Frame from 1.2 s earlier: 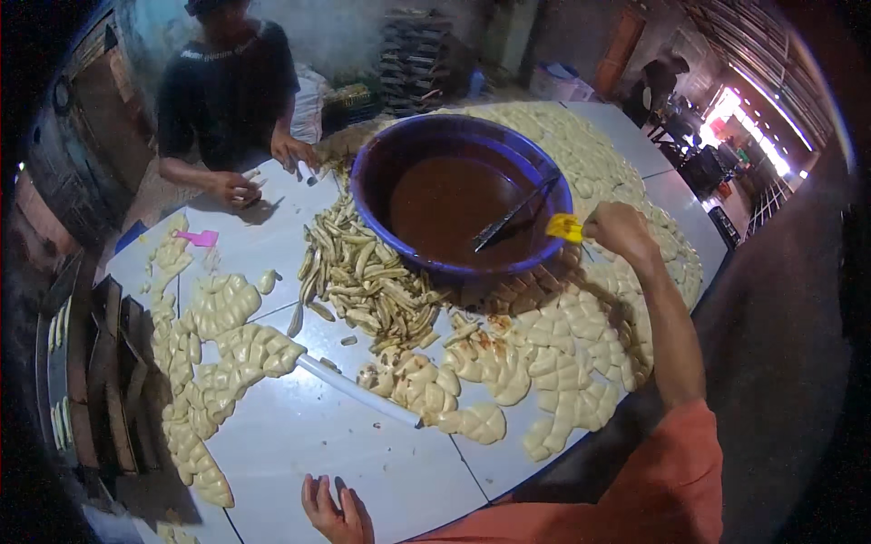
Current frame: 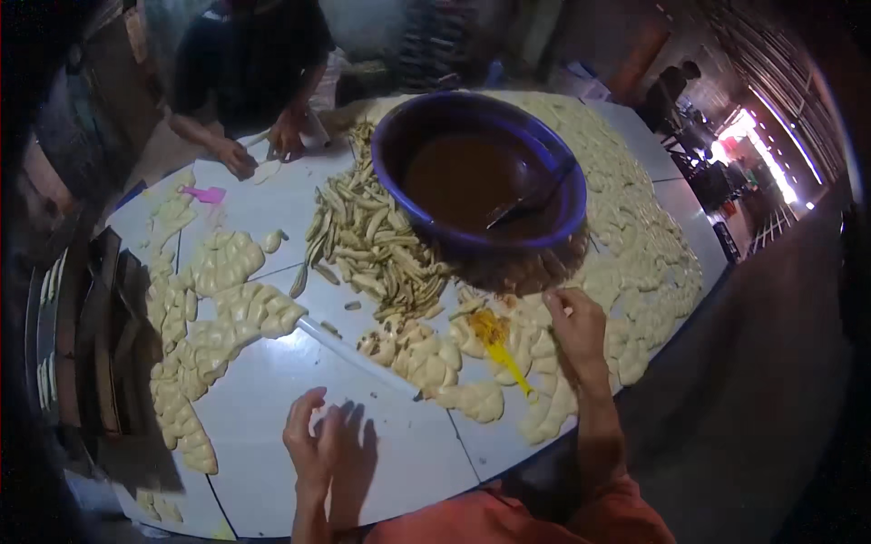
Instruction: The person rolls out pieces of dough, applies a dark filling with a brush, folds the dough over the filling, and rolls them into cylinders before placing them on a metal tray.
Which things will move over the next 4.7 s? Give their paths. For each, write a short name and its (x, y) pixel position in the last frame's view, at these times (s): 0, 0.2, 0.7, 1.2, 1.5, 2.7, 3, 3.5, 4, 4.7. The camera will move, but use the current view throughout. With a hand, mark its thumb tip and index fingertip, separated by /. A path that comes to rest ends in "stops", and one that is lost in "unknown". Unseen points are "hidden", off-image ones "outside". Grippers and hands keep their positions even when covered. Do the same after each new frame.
long dark stirring utensil: (531, 197) (531, 197) (527, 192) (562, 188) (540, 135) (529, 153) (531, 192) (491, 213) (527, 201) (520, 167)
left hand: (333, 407)/(323, 389) (363, 267)/(357, 260) (363, 169)/(361, 191) (371, 170)/(373, 188) (370, 167)/(371, 187) (373, 164)/(375, 181) (362, 172)/(368, 188) (365, 171)/(368, 189) (362, 172)/(368, 190) (369, 168)/(371, 181)
right hand: (549, 294)/(550, 293) (565, 185)/(569, 170) (551, 156)/(551, 158) (612, 122)/(603, 154) (571, 78)/(561, 86) (556, 93)/(551, 120) (536, 162)/(526, 197) (468, 191)/(471, 204) (537, 172)/(527, 193) (541, 115)/(533, 147)

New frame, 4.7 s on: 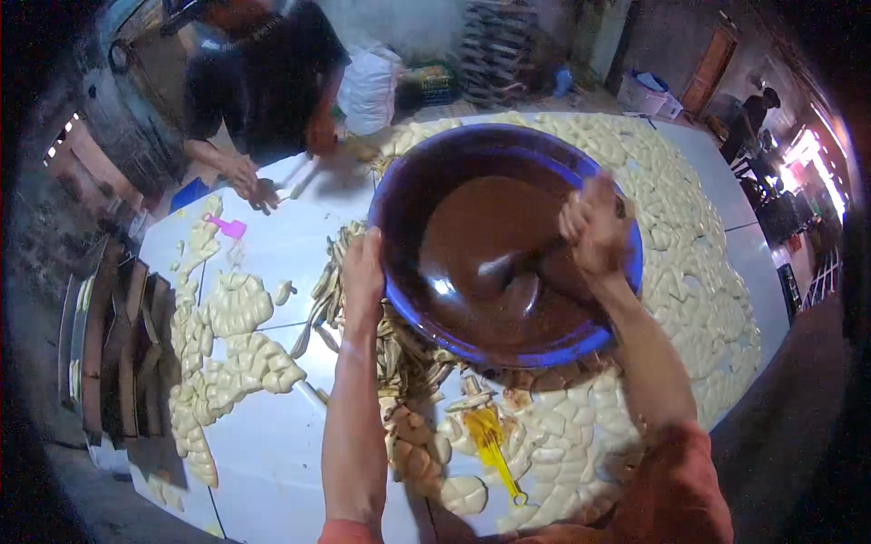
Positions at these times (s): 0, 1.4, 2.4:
long dark stirring utensil: (540, 253) (545, 286) (555, 293)
right hand: (581, 171)/(567, 217) (553, 279)/(537, 296) (571, 245)/(556, 274)

